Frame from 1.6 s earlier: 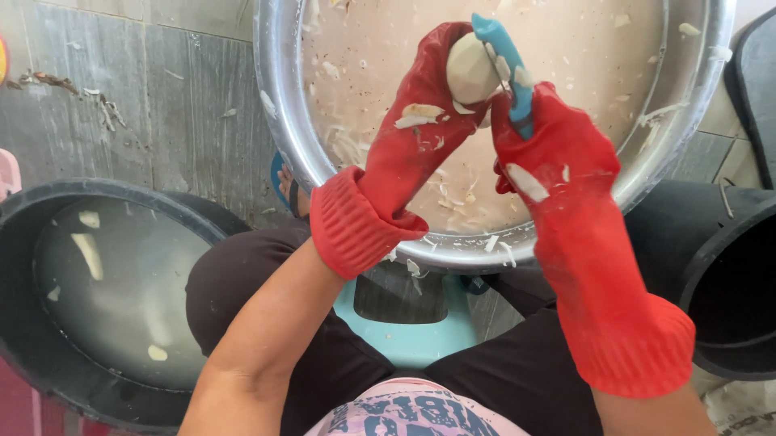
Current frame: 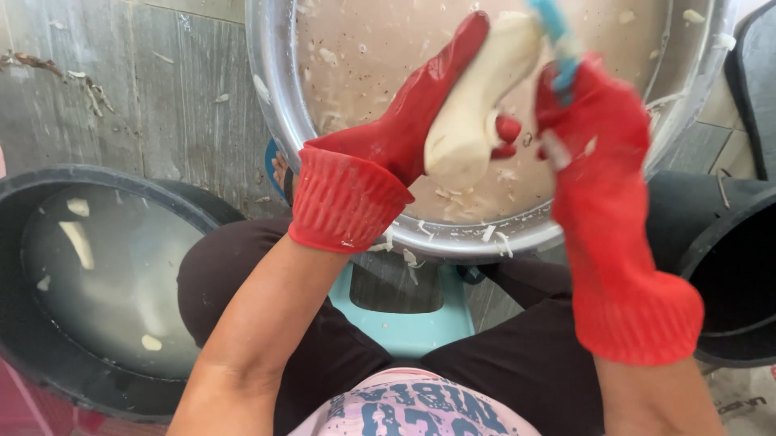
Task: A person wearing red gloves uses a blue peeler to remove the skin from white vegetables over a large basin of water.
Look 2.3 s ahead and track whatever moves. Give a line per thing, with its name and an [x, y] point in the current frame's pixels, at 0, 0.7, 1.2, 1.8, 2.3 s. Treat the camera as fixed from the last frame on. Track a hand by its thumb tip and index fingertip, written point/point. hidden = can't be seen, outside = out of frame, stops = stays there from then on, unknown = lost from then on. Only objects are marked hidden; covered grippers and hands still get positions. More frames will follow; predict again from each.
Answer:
peeled white root vegetable: [483, 94] [420, 112] [532, 116] [574, 73] [473, 58]
blue peeler: [563, 51] [578, 95] [593, 88] [691, 69] [601, 83]
left hand: [474, 43]/[502, 65] [422, 138]/[400, 120] [533, 141]/[526, 101] [569, 25]/[562, 85] [461, 1]/[480, 7]
right hand: [562, 72]/[532, 91] [552, 116]/[556, 125] [550, 86]/[547, 57] [686, 17]/[609, 7] [535, 73]/[516, 56]

